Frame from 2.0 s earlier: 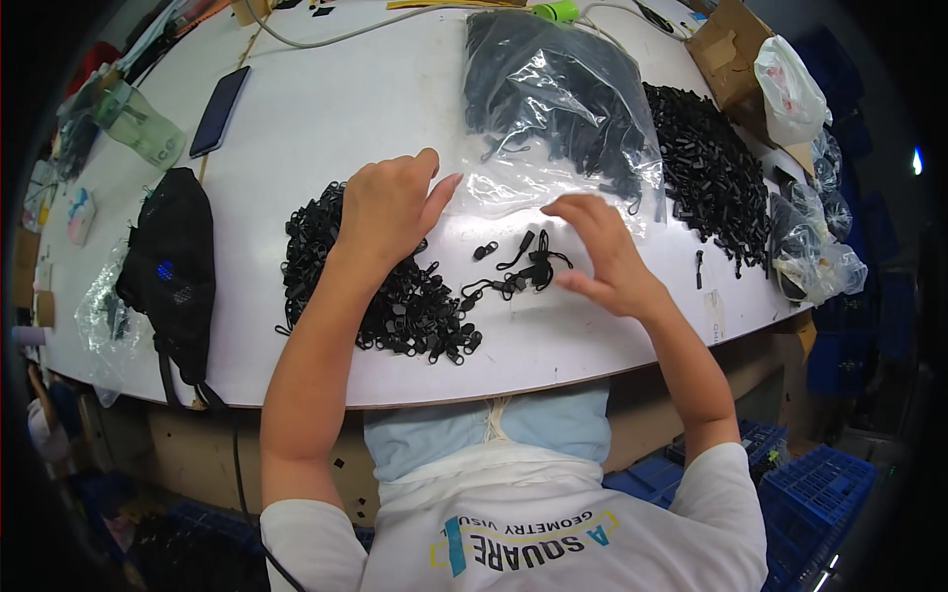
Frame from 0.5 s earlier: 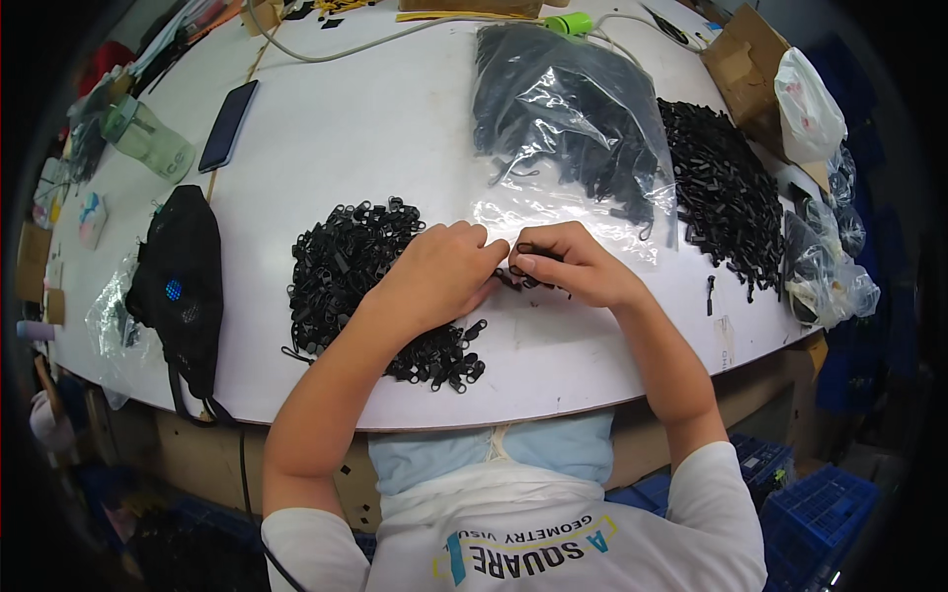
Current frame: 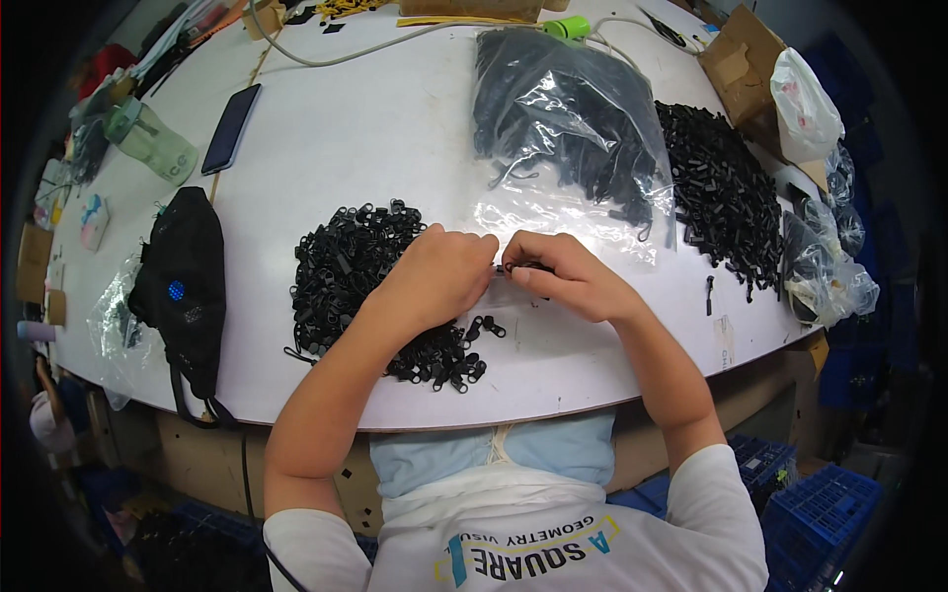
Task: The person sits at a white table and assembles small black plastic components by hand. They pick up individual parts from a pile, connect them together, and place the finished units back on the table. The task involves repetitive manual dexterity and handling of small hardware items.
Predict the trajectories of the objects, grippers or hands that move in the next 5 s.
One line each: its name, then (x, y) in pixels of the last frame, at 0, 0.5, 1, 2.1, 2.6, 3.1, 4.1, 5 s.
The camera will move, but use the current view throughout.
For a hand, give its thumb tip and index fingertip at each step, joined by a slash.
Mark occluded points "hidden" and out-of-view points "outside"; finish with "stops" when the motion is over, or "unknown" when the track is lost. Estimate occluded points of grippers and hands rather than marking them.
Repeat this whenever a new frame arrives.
black zipper slider: (496, 269) (495, 269) (496, 261) (494, 258) (494, 259) (496, 258) hidden (503, 249)
left hand: (483, 271)/(477, 262) (487, 262)/(481, 257) (492, 249)/(481, 250) (489, 248)/(478, 247) (490, 249)/(478, 248) (492, 250)/(480, 245) (501, 242)/(497, 239) (500, 246)/(487, 247)
right hand: (517, 273)/(515, 274) (513, 272)/(525, 275) (518, 271)/(528, 279) (515, 272)/(530, 279) (512, 274)/(515, 268) (505, 279)/(528, 286) (499, 288)/(504, 274) (513, 264)/(519, 259)

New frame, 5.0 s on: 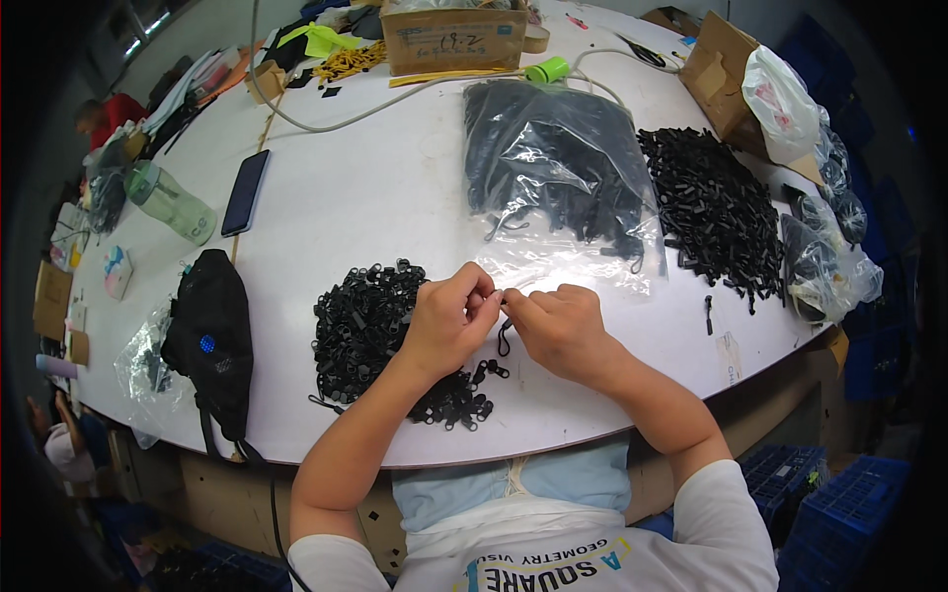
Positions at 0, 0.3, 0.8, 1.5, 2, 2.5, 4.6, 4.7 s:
bunch of black cord zipper pulls: hidden hidden hidden hidden hidden (515, 307) (544, 313) (543, 313)
left hand: (497, 295)/(486, 297) (501, 304)/(491, 307) (499, 303)/(489, 307) (499, 301)/(487, 306) (496, 302)/(482, 312) (499, 289)/(492, 306) (501, 287)/(499, 282) (501, 287)/(499, 283)
right hand: (511, 310)/(516, 305) (516, 321)/(517, 319) (504, 318)/(519, 321) (505, 322)/(518, 322) (509, 329)/(508, 319) (505, 314)/(512, 303) (521, 311)/(521, 300) (519, 311)/(520, 301)

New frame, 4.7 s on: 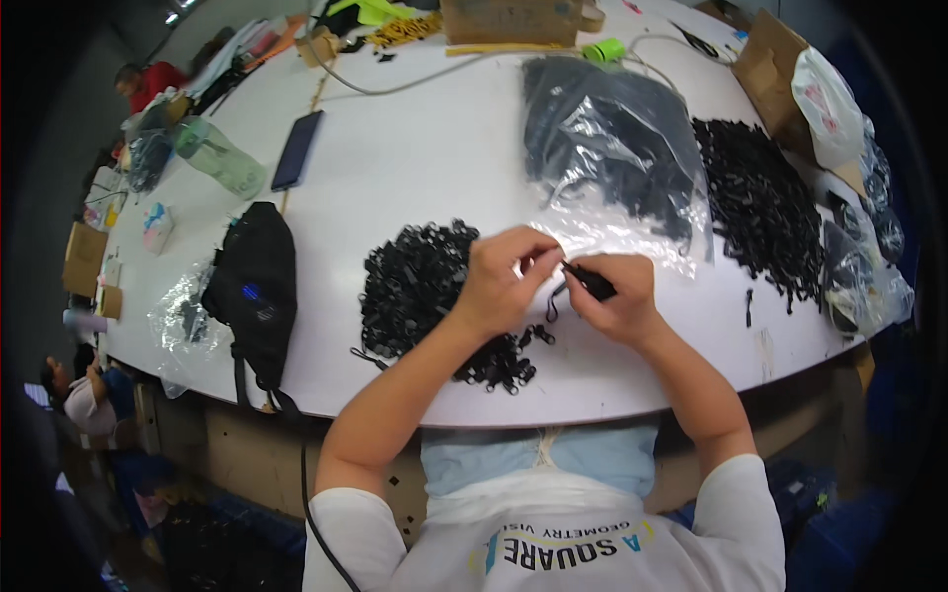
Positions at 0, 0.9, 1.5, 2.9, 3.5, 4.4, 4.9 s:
bunch of black cord zipper pulls: (592, 283) (576, 273) (563, 275) (558, 286) (555, 282) (607, 279) (603, 282)
black zipper slider: (566, 266) (555, 258) (557, 268) (556, 277) stops
black cord zipper pull: hidden (538, 245) (551, 268) (544, 276) (516, 281) (542, 264) (540, 262)
left hand: (554, 254)/(552, 250) (539, 263)/(547, 252) (539, 270)/(559, 253) (553, 288)/(550, 278) (547, 259)/(546, 256) (538, 245)/(535, 245) (536, 242)/(533, 242)
right hand: (570, 279)/(571, 269) (556, 277)/(559, 273) (558, 283)/(568, 274) (556, 291)/(570, 287) (550, 290)/(567, 290) (603, 239)/(580, 246) (592, 259)/(582, 266)

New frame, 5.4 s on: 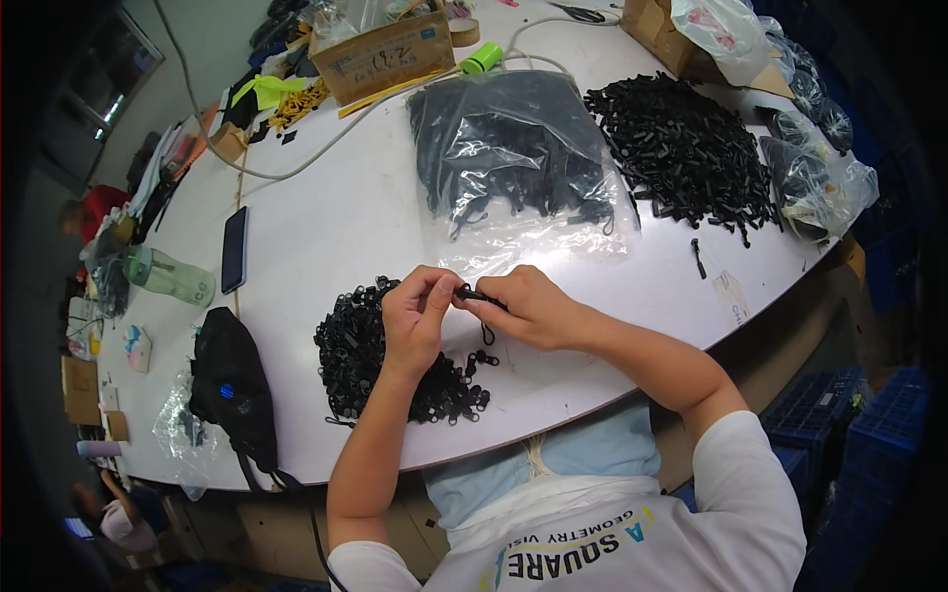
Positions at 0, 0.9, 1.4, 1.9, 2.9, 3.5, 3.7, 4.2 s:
bunch of black cord zipper pulls: (486, 300) hidden hidden (510, 312) (555, 272) (544, 280) (538, 274) (524, 280)
black zipper slider: (464, 292) (475, 305) (474, 318) (472, 332) hidden hidden hidden hidden
black cord zipper pull: (455, 293) (448, 304) (456, 317) (464, 330) hidden hidden hidden hidden
left hand: (454, 282)/(456, 282) (428, 289)/(430, 308) (459, 344)/(452, 346) (459, 330)/(457, 330) (480, 289)/(464, 294) (485, 293)/(453, 294) (463, 287)/(437, 281) (421, 294)/(409, 281)
right hand: (471, 307)/(486, 312) (483, 320)/(506, 315) (474, 349)/(491, 330) (502, 331)/(533, 317) (547, 219)/(566, 256) (522, 236)/(531, 271) (515, 243)/(525, 268) (506, 256)/(524, 283)

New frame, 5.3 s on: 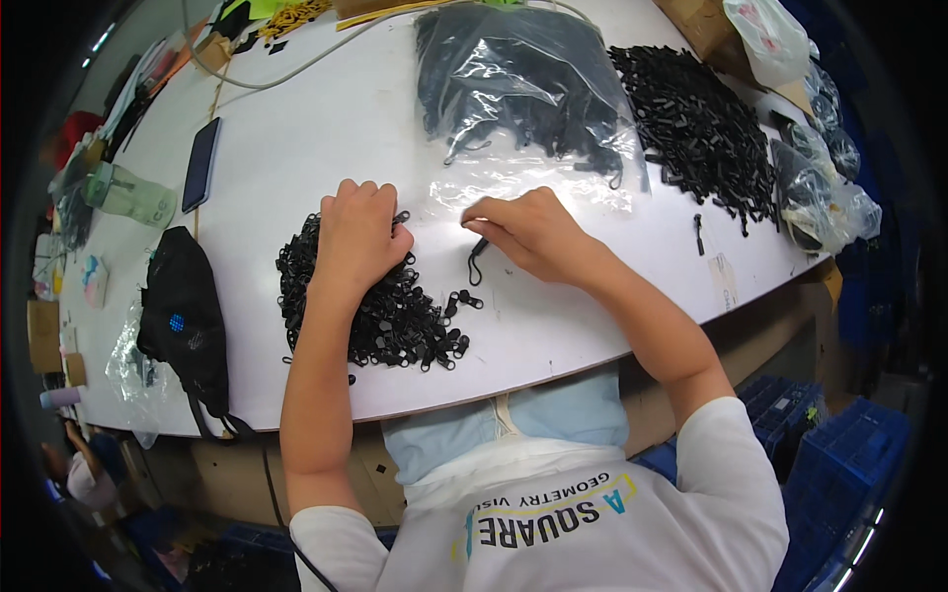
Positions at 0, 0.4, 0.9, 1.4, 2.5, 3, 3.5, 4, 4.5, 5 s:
bunch of black cord zipper pulls: (481, 222) (485, 225) hidden hidden (487, 248) (489, 240) (484, 237) (485, 235) (481, 247) (484, 260)
black zipper slider: (401, 218) (405, 202) (449, 237) hidden (470, 240) (471, 227) (476, 234) (475, 229) (464, 237) (461, 248)
left hand: (393, 224)/(385, 218) (401, 206)/(397, 208) (442, 229)/(430, 234) (455, 220)/(449, 233) (449, 212)/(454, 216) (458, 227)/(467, 212) (467, 240)/(475, 218) (458, 226)/(462, 212) (456, 235)/(450, 231) (433, 232)/(424, 236)
right hand: (478, 226)/(473, 221) (468, 231)/(476, 221) (473, 246)/(472, 240) (465, 244)/(475, 235) (469, 255)/(495, 249) (469, 245)/(479, 237) (481, 247)/(490, 232) (477, 246)/(488, 234) (464, 254)/(482, 255) (471, 257)/(494, 252)

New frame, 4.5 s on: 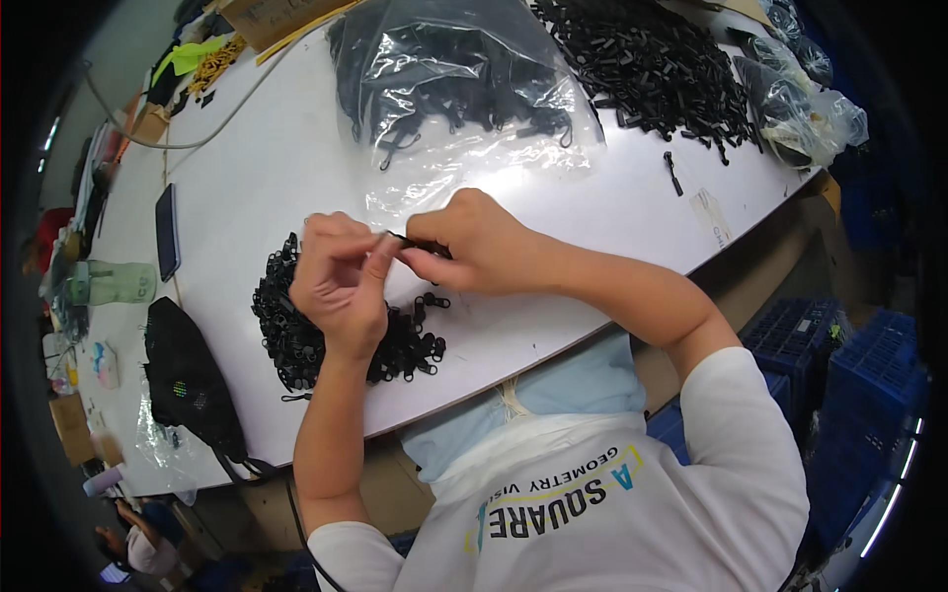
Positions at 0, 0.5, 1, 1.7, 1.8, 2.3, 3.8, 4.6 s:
bunch of black cord zipper pulls: (428, 247) (438, 258) (602, 81) (451, 202) (444, 206) (435, 217) (448, 221) (432, 209)
black zipper slider: (312, 222) (312, 222) (312, 222) (322, 232) (323, 231) (341, 219) (395, 226) (395, 226)
left hand: (396, 243)/(386, 242) (380, 243)/(372, 249) (298, 215)/(285, 212) (319, 239)/(314, 224) (319, 237)/(314, 220) (331, 225)/(330, 213) (385, 230)/(380, 228) (380, 232)/(379, 226)
right hand: (411, 259)/(432, 254) (424, 259)/(446, 247) (598, 52)/(562, 70) (445, 216)/(439, 209) (440, 217)/(439, 212) (429, 223)/(427, 220) (420, 245)/(440, 233) (419, 214)/(435, 214)

